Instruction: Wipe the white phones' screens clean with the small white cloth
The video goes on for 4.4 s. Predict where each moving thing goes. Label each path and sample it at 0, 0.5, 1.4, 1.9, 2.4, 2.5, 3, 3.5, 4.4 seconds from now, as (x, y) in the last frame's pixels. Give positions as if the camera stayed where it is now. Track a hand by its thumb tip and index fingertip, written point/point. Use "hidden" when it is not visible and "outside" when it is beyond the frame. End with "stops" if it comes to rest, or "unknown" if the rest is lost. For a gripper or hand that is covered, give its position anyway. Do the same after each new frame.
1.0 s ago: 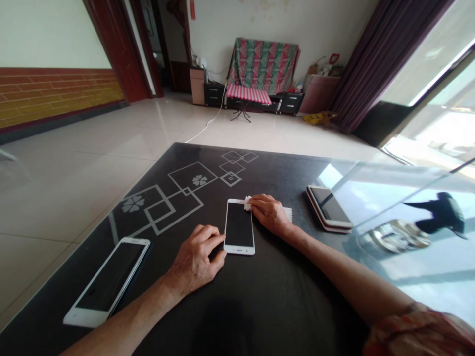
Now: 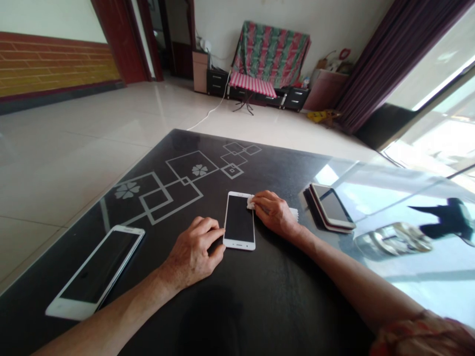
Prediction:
small white cloth: (252, 203) (246, 201) (236, 211) (246, 198) (233, 222) (233, 221) (234, 207) (236, 217) (238, 210)
right hand: (256, 205)/(249, 205) (251, 206)/(241, 203) (243, 221)/(231, 212) (251, 206)/(243, 201) (241, 228)/(229, 220) (241, 227)/(229, 220) (241, 216)/(230, 207) (244, 224)/(231, 215) (245, 218)/(234, 209)

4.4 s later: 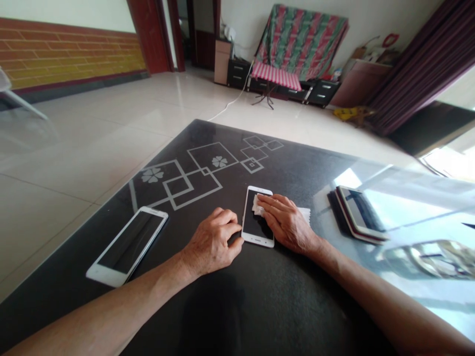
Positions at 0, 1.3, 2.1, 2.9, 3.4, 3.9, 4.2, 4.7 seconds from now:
small white cloth: (258, 206) (256, 228) (267, 241) (262, 243) (262, 248) (264, 247) (255, 246) (263, 248)
right hand: (266, 214)/(255, 204) (266, 238)/(249, 228) (277, 249)/(260, 239) (273, 251)/(255, 241) (270, 254)/(254, 245) (273, 254)/(257, 244) (264, 251)/(248, 241) (273, 255)/(256, 245)

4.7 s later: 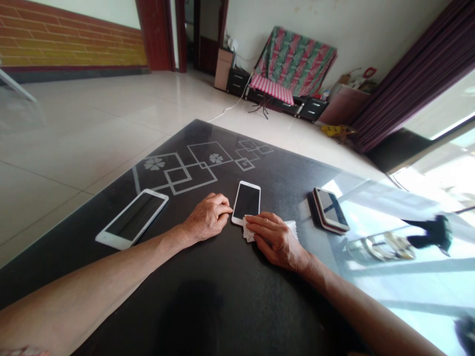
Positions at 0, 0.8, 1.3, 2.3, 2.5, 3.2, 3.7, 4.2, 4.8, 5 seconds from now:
small white cloth: (249, 228) (246, 230) (250, 223) (248, 216) (248, 224) (243, 190) (251, 214) (251, 199) (243, 188) (245, 201)
right hand: (257, 234)/(244, 226) (252, 235)/(239, 227) (258, 229)/(246, 222) (255, 220)/(243, 212) (255, 229)/(242, 221) (248, 193)/(238, 191) (258, 219)/(246, 213) (257, 204)/(247, 199) (250, 191)/(241, 189) (250, 202)/(240, 199)

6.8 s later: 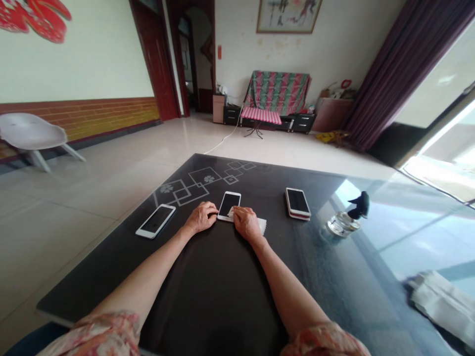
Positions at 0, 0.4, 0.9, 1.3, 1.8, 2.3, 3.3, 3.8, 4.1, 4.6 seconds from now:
white smartphone: (229, 206) (230, 205) (230, 205) (221, 205) (222, 202) (222, 203) (218, 202) (222, 202) (225, 202) (227, 203)
small white cloth: (234, 214) (235, 205) (235, 203) (234, 203) (234, 203) (240, 196) (238, 193) (241, 190) stops
left hand: (215, 214)/(220, 214) (229, 218)/(221, 201) (226, 217)/(223, 197) (215, 214)/(218, 196) (224, 209)/(226, 194) (222, 210)/(225, 193) (221, 204)/(222, 189) (225, 205)/(228, 189) (227, 208)/(230, 190) (233, 209)/(236, 192)
right hand: (235, 213)/(230, 213) (236, 205)/(231, 205) (236, 203)/(231, 205) (236, 204)/(230, 204) (235, 206)/(231, 203) (243, 198)/(238, 195) (241, 196)/(235, 191) (245, 192)/(240, 189) stops

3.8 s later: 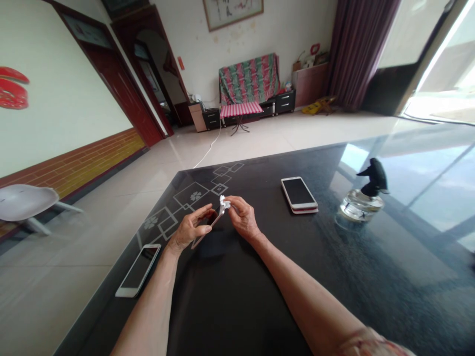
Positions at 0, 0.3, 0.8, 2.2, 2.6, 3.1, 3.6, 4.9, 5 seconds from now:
white smartphone: (208, 223) (213, 222) (213, 223) (205, 222) (213, 220) (232, 213) (224, 208) stops
small white cloth: (224, 204) (227, 203) (226, 202) (213, 210) (221, 200) (247, 201) (246, 207) (247, 189) (244, 190)
left hand: (211, 227)/(212, 205) (215, 229)/(215, 206) (221, 229)/(222, 207) (212, 228)/(212, 202) (220, 227)/(221, 203) (241, 218)/(238, 200) (233, 215)/(230, 196) (228, 211)/(233, 192) (230, 213)/(235, 193)
right hand: (230, 204)/(223, 202) (232, 204)/(225, 201) (231, 204)/(224, 201) (221, 213)/(211, 211) (226, 201)/(218, 200) (248, 200)/(244, 198) (246, 205)/(243, 204) (248, 190)/(244, 187) (247, 191)/(242, 189)

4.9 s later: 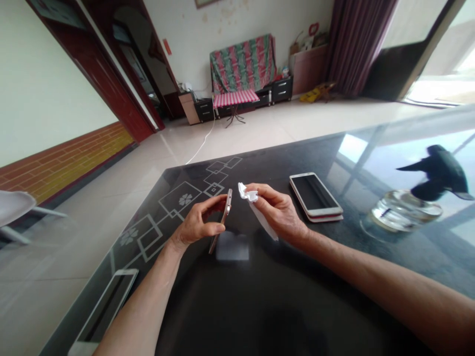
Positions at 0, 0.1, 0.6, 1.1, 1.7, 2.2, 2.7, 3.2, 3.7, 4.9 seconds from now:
white smartphone: (221, 220) (223, 221) (221, 225) (222, 226) (226, 225) (222, 227) (225, 224) (221, 226) hidden (226, 232)
small white cloth: (249, 196) (245, 198) (234, 214) (238, 209) (242, 203) (237, 212) (245, 198) (237, 210) (244, 216) (246, 223)
left hand: (224, 227)/(230, 197) (226, 230)/(232, 199) (225, 231)/(232, 199) (227, 235)/(234, 200) (230, 238)/(237, 204) (228, 233)/(234, 200) (227, 239)/(237, 204) (226, 234)/(234, 200) unknown
right hand: (251, 198)/(245, 193) (250, 200)/(243, 196) (244, 215)/(229, 211) (246, 211)/(234, 206) (249, 205)/(239, 201) (245, 215)/(232, 211) (251, 201)/(241, 198) (246, 211)/(234, 208) (249, 215)/(238, 215) (249, 223)/(240, 224)

